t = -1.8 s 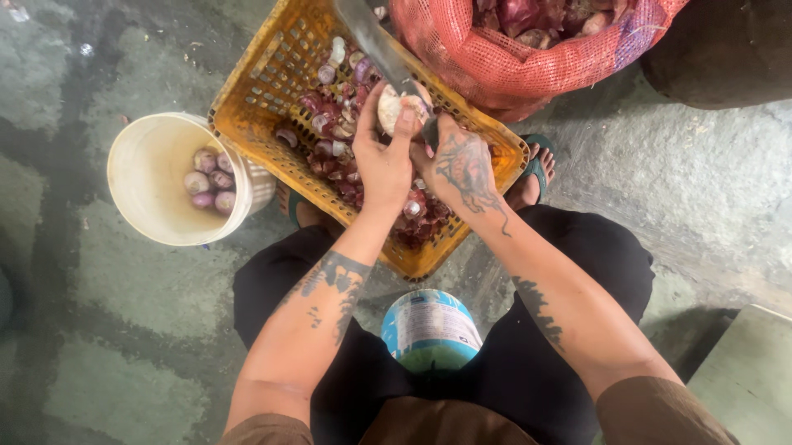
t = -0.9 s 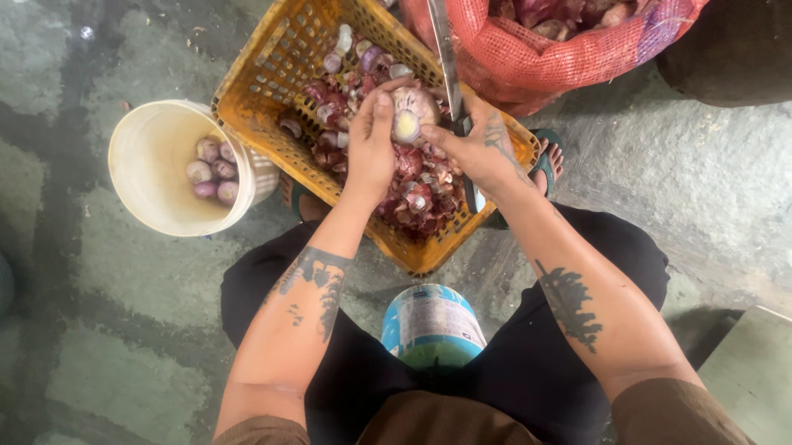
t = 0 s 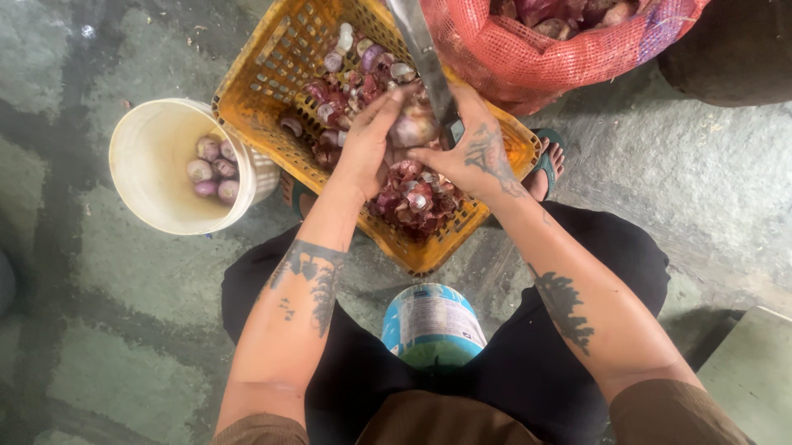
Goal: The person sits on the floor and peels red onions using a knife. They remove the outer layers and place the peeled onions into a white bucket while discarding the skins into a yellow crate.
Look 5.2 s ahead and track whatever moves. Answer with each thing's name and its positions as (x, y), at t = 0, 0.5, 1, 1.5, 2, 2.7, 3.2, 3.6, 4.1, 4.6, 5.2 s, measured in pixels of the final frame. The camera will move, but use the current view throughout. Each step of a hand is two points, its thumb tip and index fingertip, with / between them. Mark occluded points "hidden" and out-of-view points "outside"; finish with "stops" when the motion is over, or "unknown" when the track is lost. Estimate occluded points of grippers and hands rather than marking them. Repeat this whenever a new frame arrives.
long kitchen knife: (433, 77) (435, 64) (430, 64) (402, 55) (417, 43) (436, 92) (435, 104) (431, 97) (435, 89) (422, 79) (469, 71)
large red onion: (413, 121) (414, 109) (416, 111) (410, 96) (419, 97) (369, 89) (387, 100) (393, 104) (397, 94) (399, 104) (428, 119)
left hand: (396, 97)/(414, 90) (418, 118)/(413, 76) (428, 122)/(423, 75) (422, 101)/(405, 67) (391, 96)/(399, 63) (352, 104)/(361, 49) (398, 114)/(387, 66) (409, 123)/(385, 74) (399, 114)/(379, 67) (404, 119)/(385, 77) (424, 143)/(419, 92)
right hand: (413, 149)/(439, 91) (411, 151)/(445, 88) (412, 149)/(454, 106) (420, 137)/(447, 116) (403, 145)/(435, 111) (444, 114)/(455, 112) (440, 112)/(451, 106) (442, 111)/(448, 103) (443, 112)/(455, 123) (441, 109)/(452, 115) (449, 94)/(460, 93)

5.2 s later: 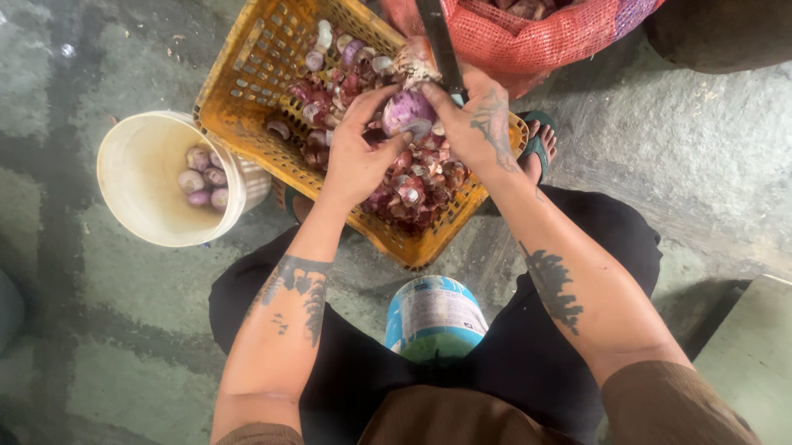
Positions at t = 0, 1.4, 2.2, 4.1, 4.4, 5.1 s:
long kitchen knife: (445, 62) (434, 69) (482, 179) (448, 206) (450, 207) (464, 187)
large red onion: (408, 114) (229, 74) hidden hidden hidden hidden
left hand: (406, 137)/(396, 87) (198, 90)/(225, 71) (272, 60)/(259, 30) outside outside outside
right hand: (427, 86)/(439, 85) (433, 112)/(454, 90) (399, 172)/(407, 156) (406, 180)/(398, 169) (398, 180)/(387, 179) (405, 149)/(396, 148)

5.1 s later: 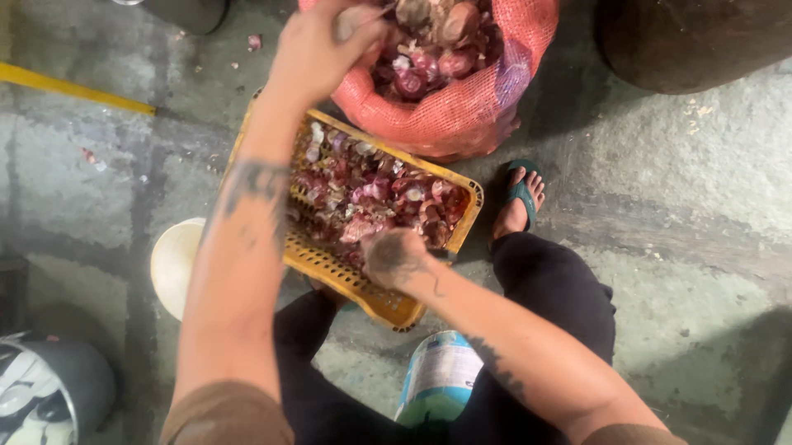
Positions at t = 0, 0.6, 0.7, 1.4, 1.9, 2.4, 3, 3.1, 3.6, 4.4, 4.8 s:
long kitchen knife: (438, 255) (348, 186) (356, 177) (356, 173) (342, 172) (338, 166) (312, 163) (316, 158) (298, 242) (338, 163) (310, 163)
smaller red onion: (359, 25) (348, 202) (346, 196) (335, 198) (329, 195) (330, 201) (328, 189) (325, 193) (310, 189) (322, 201) (326, 194)
left hand: (374, 37)/(364, 22) (319, 194)/(335, 198) (327, 199)/(342, 195) (335, 203)/(332, 183) (317, 197)/(321, 176) (334, 208)/(331, 180) (322, 195)/(317, 170) (298, 194)/(317, 167) (295, 185)/(308, 176) (330, 209)/(322, 178) (330, 201)/(323, 177)
right hand: (380, 227)/(370, 228) (340, 224)/(358, 183) (340, 223)/(354, 185) (347, 215)/(359, 195) (338, 232)/(361, 186) (341, 228)/(358, 184) (344, 214)/(369, 205) (340, 218)/(367, 207) (335, 256)/(350, 231) (341, 223)/(362, 182) (348, 217)/(367, 203)

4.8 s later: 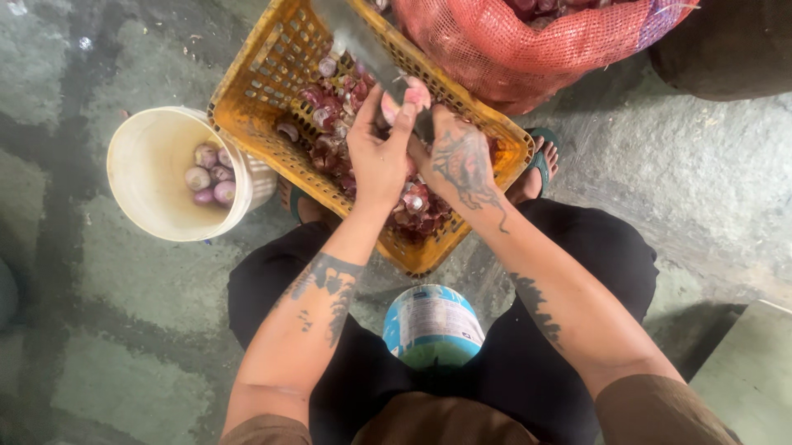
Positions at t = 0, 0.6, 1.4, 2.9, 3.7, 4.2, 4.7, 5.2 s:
long kitchen knife: (381, 64) (373, 136) (448, 103) (451, 98) (425, 101) (433, 94) (434, 93) (457, 75)
smaller red onion: (403, 103) (383, 86) (409, 124) (409, 113) (397, 107) (401, 112) (409, 116) (416, 127)
left hand: (413, 111)/(400, 83) (366, 97)/(359, 67) (385, 104)/(395, 94) (412, 125)/(399, 86) (407, 119)/(392, 83) (409, 125)/(395, 87) (413, 129)/(404, 92) (417, 145)/(416, 98)
right hand: (409, 139)/(434, 127) (401, 171)/(427, 155) (414, 143)/(426, 102) (452, 101)/(455, 99) (441, 114)/(443, 103) (446, 108)/(446, 97) (446, 111)/(446, 100) (451, 108)/(459, 105)

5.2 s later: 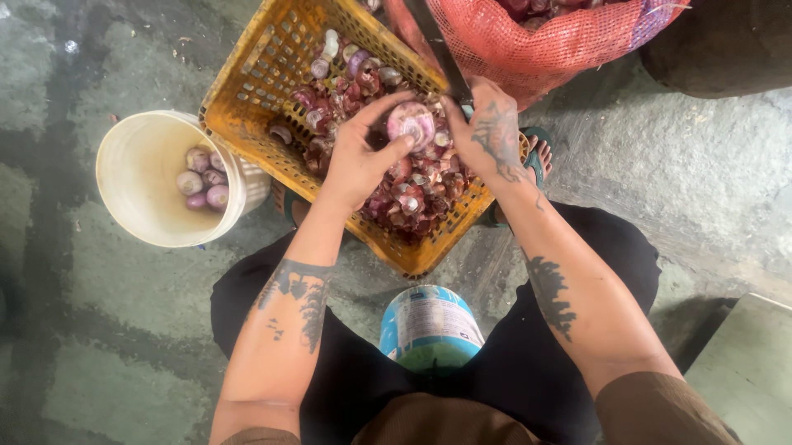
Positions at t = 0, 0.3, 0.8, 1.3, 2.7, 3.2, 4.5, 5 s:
long kitchen knife: (450, 72) (432, 70) (426, 95) (438, 80) (402, 109) (394, 108) (428, 95) (443, 72)
smaller red onion: (410, 125) (391, 102) (399, 110) (391, 103) (389, 105) (394, 106) (405, 116) (404, 115)
left hand: (411, 143)/(409, 95) (398, 120)/(385, 79) (404, 121)/(389, 87) (395, 118)/(383, 76) (395, 120)/(389, 78) (404, 122)/(396, 86) (417, 143)/(398, 84) (416, 144)/(398, 84)
right hand: (445, 105)/(453, 102) (441, 110)/(446, 103) (438, 108)/(440, 102) (435, 106)/(444, 96) (429, 124)/(429, 108) (431, 123)/(430, 111) (437, 110)/(436, 94) (440, 109)/(447, 102)

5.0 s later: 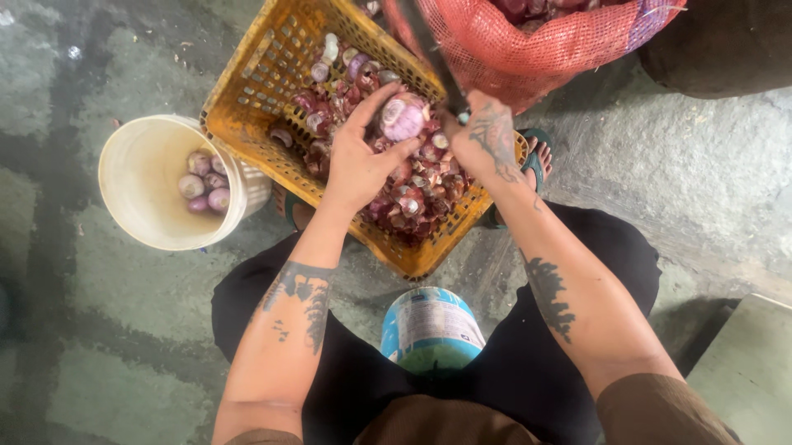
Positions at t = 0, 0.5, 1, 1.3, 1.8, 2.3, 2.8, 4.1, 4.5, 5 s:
long kitchen knife: (443, 74) (454, 73) (390, 126) (388, 120) (395, 108) (392, 107) (408, 106) (390, 109) (435, 89) (429, 98)
smaller red onion: (403, 117) (407, 117) (391, 110) (390, 109) (392, 112) (387, 111) (389, 111) (393, 113) (401, 114) (400, 110)
left hand: (416, 146)/(398, 86) (420, 147)/(402, 90) (411, 134)/(393, 85) (414, 137)/(390, 88) (412, 135)/(382, 88) (410, 132)/(380, 87) (410, 131)/(387, 88) (399, 130)/(396, 87) stops
right hand: (440, 111)/(446, 104) (440, 110)/(447, 109) (437, 132)/(432, 115) (440, 130)/(434, 114) (437, 122)/(434, 111) (438, 127)/(433, 112) (436, 119)/(434, 107) (434, 131)/(432, 115) (447, 106)/(452, 100) (435, 111)/(442, 111)

